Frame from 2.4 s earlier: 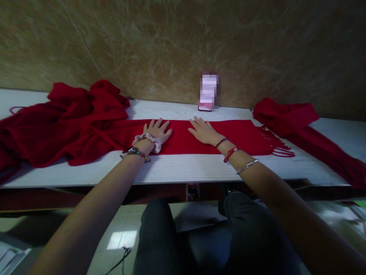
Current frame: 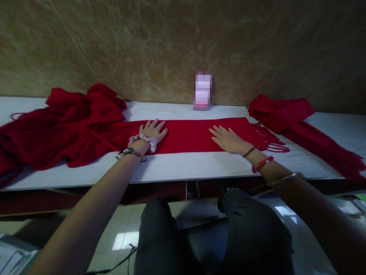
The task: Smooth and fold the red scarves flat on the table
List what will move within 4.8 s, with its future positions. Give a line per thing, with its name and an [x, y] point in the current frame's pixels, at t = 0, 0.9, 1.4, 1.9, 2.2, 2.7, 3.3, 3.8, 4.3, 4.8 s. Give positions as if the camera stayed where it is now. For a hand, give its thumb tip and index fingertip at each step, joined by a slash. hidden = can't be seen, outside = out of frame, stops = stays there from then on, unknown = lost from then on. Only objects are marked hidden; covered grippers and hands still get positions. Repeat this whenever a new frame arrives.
left hand: [166, 129]/[164, 122] [166, 129]/[164, 122] [168, 131]/[168, 122] [159, 149]/[161, 138] [150, 153]/[159, 146] [150, 141]/[158, 132] [155, 141]/[155, 137] [155, 139]/[155, 141] [154, 141]/[154, 142] [147, 138]/[149, 139]
right hand: [212, 140]/[209, 130] [195, 127]/[193, 119] [228, 120]/[230, 114] [191, 147]/[188, 136] [190, 147]/[185, 138] [175, 151]/[170, 143] [179, 145]/[175, 141] [171, 144]/[168, 145] [170, 144]/[170, 144] [170, 143]/[168, 140]

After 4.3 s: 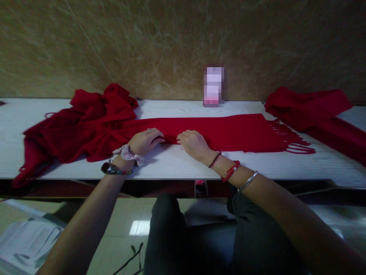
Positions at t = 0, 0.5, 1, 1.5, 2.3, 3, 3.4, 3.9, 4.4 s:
left hand: [163, 138]/[163, 140] [156, 136]/[157, 137] [156, 137]/[157, 137] [143, 150]/[151, 149] [144, 155]/[153, 150] [145, 156]/[154, 151] [145, 155]/[153, 151] [145, 156]/[153, 151] [157, 154]/[160, 151]
right hand: [178, 142]/[178, 142] [178, 140]/[176, 138] [168, 140]/[168, 139] [169, 150]/[167, 153] [167, 147]/[158, 144] [163, 136]/[157, 130] [167, 126]/[160, 120] [167, 124]/[163, 117] [183, 150]/[173, 148]

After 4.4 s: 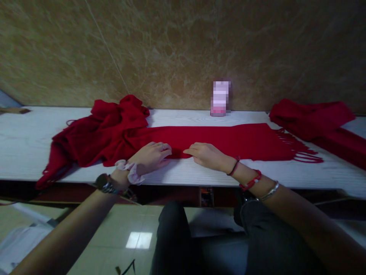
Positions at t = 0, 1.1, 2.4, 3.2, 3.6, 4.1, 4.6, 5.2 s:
left hand: [169, 159]/[170, 157] [180, 151]/[183, 147] [169, 153]/[173, 151] [155, 159]/[167, 158] [162, 162]/[168, 157] stops
right hand: [193, 156]/[184, 154] [200, 147]/[195, 148] [199, 150]/[197, 152] [199, 154]/[196, 157] [188, 167]/[180, 154] [174, 151]/[170, 141] [213, 137]/[211, 130] [182, 133]/[177, 126]

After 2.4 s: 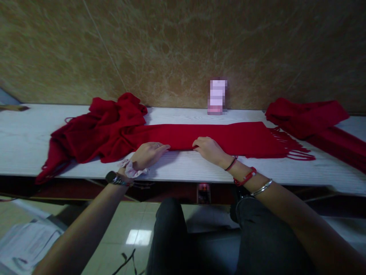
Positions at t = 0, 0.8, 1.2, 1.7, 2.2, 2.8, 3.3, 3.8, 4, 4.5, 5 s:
left hand: [166, 150]/[170, 148] [152, 156]/[164, 156] [159, 159]/[165, 155] [159, 161]/[162, 155] [159, 160]/[163, 154] [159, 160]/[163, 155] [159, 161]/[163, 156] [179, 137]/[180, 131] [196, 136]/[196, 128] [193, 134]/[195, 127] [192, 126]/[191, 126]
right hand: [195, 148]/[193, 150] [195, 152]/[192, 154] [184, 164]/[176, 152] [170, 148]/[167, 139] [209, 136]/[208, 128] [179, 131]/[174, 124] [175, 126]/[172, 118] [206, 158]/[203, 146] [206, 158]/[201, 146] [206, 158]/[201, 150] [198, 156]/[190, 150]

